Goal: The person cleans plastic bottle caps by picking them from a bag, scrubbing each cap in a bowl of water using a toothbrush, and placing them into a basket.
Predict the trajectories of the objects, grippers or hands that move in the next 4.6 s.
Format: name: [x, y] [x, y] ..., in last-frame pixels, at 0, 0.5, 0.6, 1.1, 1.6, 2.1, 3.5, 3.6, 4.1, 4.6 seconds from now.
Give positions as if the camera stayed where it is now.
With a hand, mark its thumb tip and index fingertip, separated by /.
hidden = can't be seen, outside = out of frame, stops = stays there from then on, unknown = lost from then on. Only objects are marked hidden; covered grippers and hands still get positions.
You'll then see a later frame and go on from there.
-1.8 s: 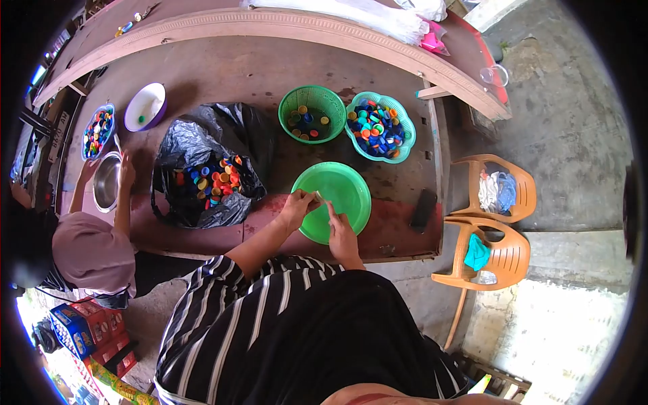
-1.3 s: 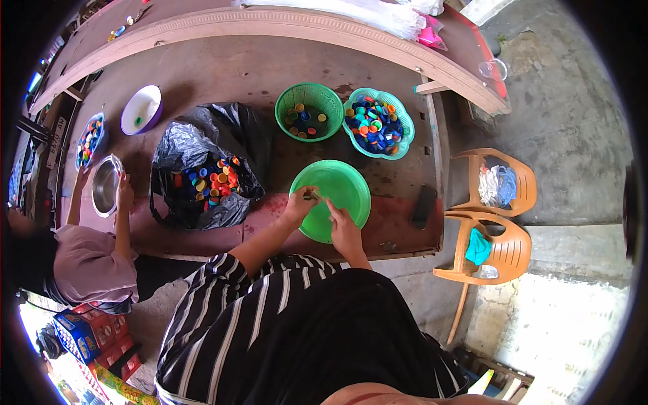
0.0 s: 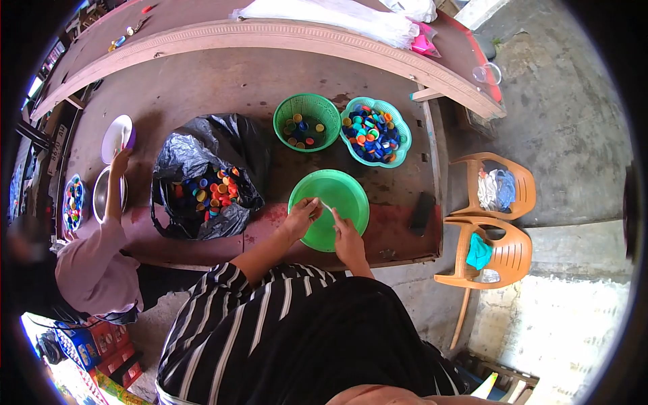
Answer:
white toothbrush: [330, 210] [329, 210] [336, 208] [331, 208] [331, 207] [327, 205] [350, 231] [350, 227] [354, 224] [337, 218]
yellow bottle cap: [315, 208] [315, 207] [317, 209] [312, 208] [317, 206] [314, 204] [314, 192] [316, 160] hidden hidden
left hand: [315, 199]/[319, 200] [315, 200]/[320, 201] [315, 202]/[320, 203] [312, 200]/[316, 202] [313, 199]/[318, 201] [312, 197]/[316, 199] [314, 194]/[319, 176] [314, 166]/[318, 147] [223, 175]/[220, 172] [232, 186]/[230, 183]
right hand: [338, 227]/[336, 208] [338, 230]/[336, 210] [340, 229]/[340, 209] [339, 226]/[334, 206] [338, 228]/[334, 209] [338, 225]/[332, 205] [359, 249]/[356, 234] [359, 246]/[357, 230] [361, 244]/[360, 226] [346, 237]/[344, 220]

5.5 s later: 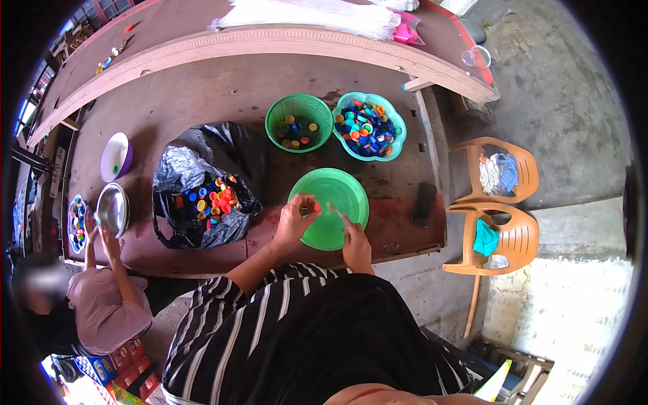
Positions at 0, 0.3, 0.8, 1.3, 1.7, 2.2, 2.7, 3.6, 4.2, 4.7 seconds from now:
left hand: [317, 214]/[311, 199] [320, 213]/[314, 199] [319, 212]/[313, 198] [318, 205]/[319, 202] [318, 202]/[321, 198] [312, 202]/[315, 200] [314, 199]/[320, 200] [322, 210]/[318, 201] [314, 210]/[310, 203] [315, 210]/[310, 202]

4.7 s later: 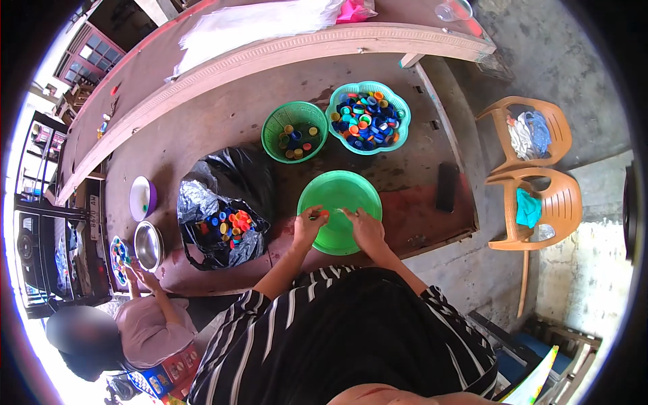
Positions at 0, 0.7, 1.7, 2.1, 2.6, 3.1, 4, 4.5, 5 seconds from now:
white toothbrush: [344, 212] [338, 211] [333, 215] [347, 216] [362, 236] [366, 224] [345, 216] [342, 217] [335, 225]
orange bottle cap: [324, 215] [319, 214] [326, 215] [326, 214] [324, 224] [255, 169] hidden hidden hidden
red-orange bottle cap: hidden hidden hidden hidden hidden hidden [236, 219] [220, 230] [319, 220]
left hand: [325, 216]/[321, 208] [319, 212]/[317, 208] [320, 209]/[327, 210] [329, 213]/[328, 209] [326, 227]/[326, 221] [261, 183]/[254, 177] [242, 224]/[234, 221] [224, 227]/[218, 223] [310, 222]/[316, 216]
right hand: [355, 224]/[344, 208] [351, 229]/[341, 211] [347, 238]/[342, 218] [360, 238]/[353, 217] [376, 256]/[369, 237] [378, 245]/[373, 226] [354, 229]/[347, 213] [355, 228]/[349, 217] [352, 244]/[343, 224]

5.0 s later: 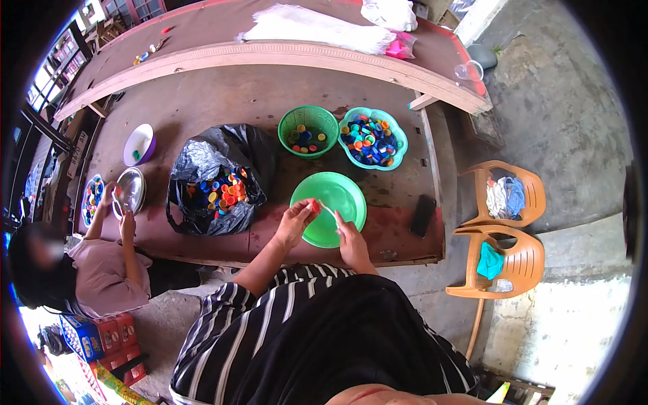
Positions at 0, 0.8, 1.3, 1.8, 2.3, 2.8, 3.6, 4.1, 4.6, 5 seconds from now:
left hand: [307, 205]/[313, 202] [317, 212]/[317, 212] [315, 206]/[315, 202] [315, 210]/[312, 205] [315, 207]/[310, 204] [309, 205]/[307, 203] [316, 205]/[315, 201] [322, 209]/[314, 202] [312, 205]/[313, 203] [313, 203]/[321, 204]
right hand: [340, 232]/[337, 212] [347, 220]/[335, 205] [345, 228]/[338, 208] [345, 217]/[336, 202] [344, 223]/[336, 206] [342, 217]/[336, 208] [351, 211]/[351, 207] [347, 210]/[346, 207] [348, 217]/[340, 207] [347, 222]/[345, 207]

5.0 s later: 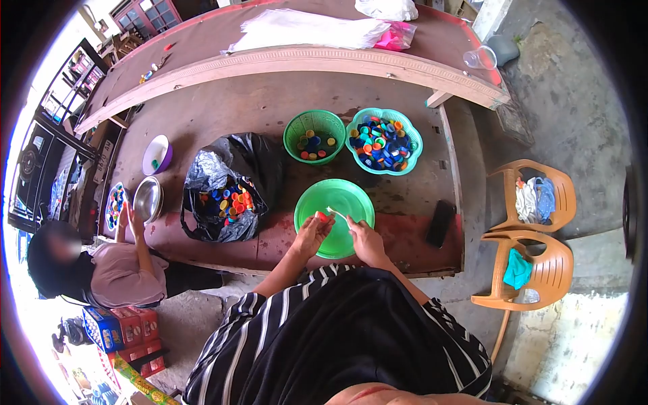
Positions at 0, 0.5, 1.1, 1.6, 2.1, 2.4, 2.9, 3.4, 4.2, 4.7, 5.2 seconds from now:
white toothbrush: [340, 215] [338, 214] [333, 214] [333, 213] [356, 216] [363, 217] [340, 234] [333, 241] [332, 221] [309, 225] [334, 227]
red-orange bottle cap: [322, 217] [321, 216] [322, 216] [320, 218] [318, 155] [319, 139] [331, 142] stops
red bottle cap: hidden hidden hidden hidden hidden hidden hidden [235, 202] [230, 201] [287, 217] [314, 223]
left hand: [316, 213]/[325, 214] [314, 213]/[321, 214] [315, 213]/[322, 213] [314, 211]/[320, 211] [321, 158]/[315, 150] [319, 157]/[316, 149] [255, 219]/[254, 216] [244, 202]/[242, 200] [230, 203]/[230, 199] [277, 213]/[288, 209] [314, 226]/[317, 216]
right hand: [351, 233]/[348, 216] [350, 232]/[348, 216] [346, 234]/[342, 217] [346, 235]/[341, 218] [369, 235]/[367, 220] [374, 236]/[373, 221] [353, 250]/[351, 233] [342, 263]/[344, 245] [341, 241]/[340, 225] [318, 241]/[322, 232] [339, 244]/[342, 237]

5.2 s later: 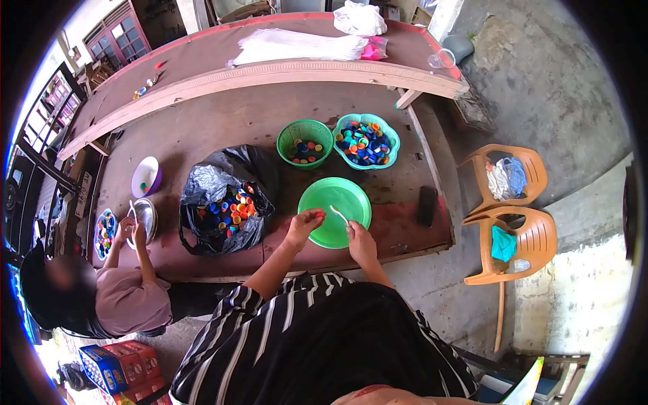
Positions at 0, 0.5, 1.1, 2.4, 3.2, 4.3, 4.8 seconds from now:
white toothbrush: [340, 215] [333, 216] [324, 214] [337, 210] [335, 201] [330, 205] [340, 206]
left hand: [321, 218]/[321, 210] [321, 223]/[317, 216] [320, 217]/[312, 208] [313, 207]/[322, 206] [308, 206]/[318, 207] [319, 210]/[316, 206] [323, 215]/[318, 210]
right hand: [347, 229]/[348, 224] [343, 228]/[338, 215] [340, 225]/[335, 212] [348, 221]/[341, 208] [347, 212]/[342, 203] stops

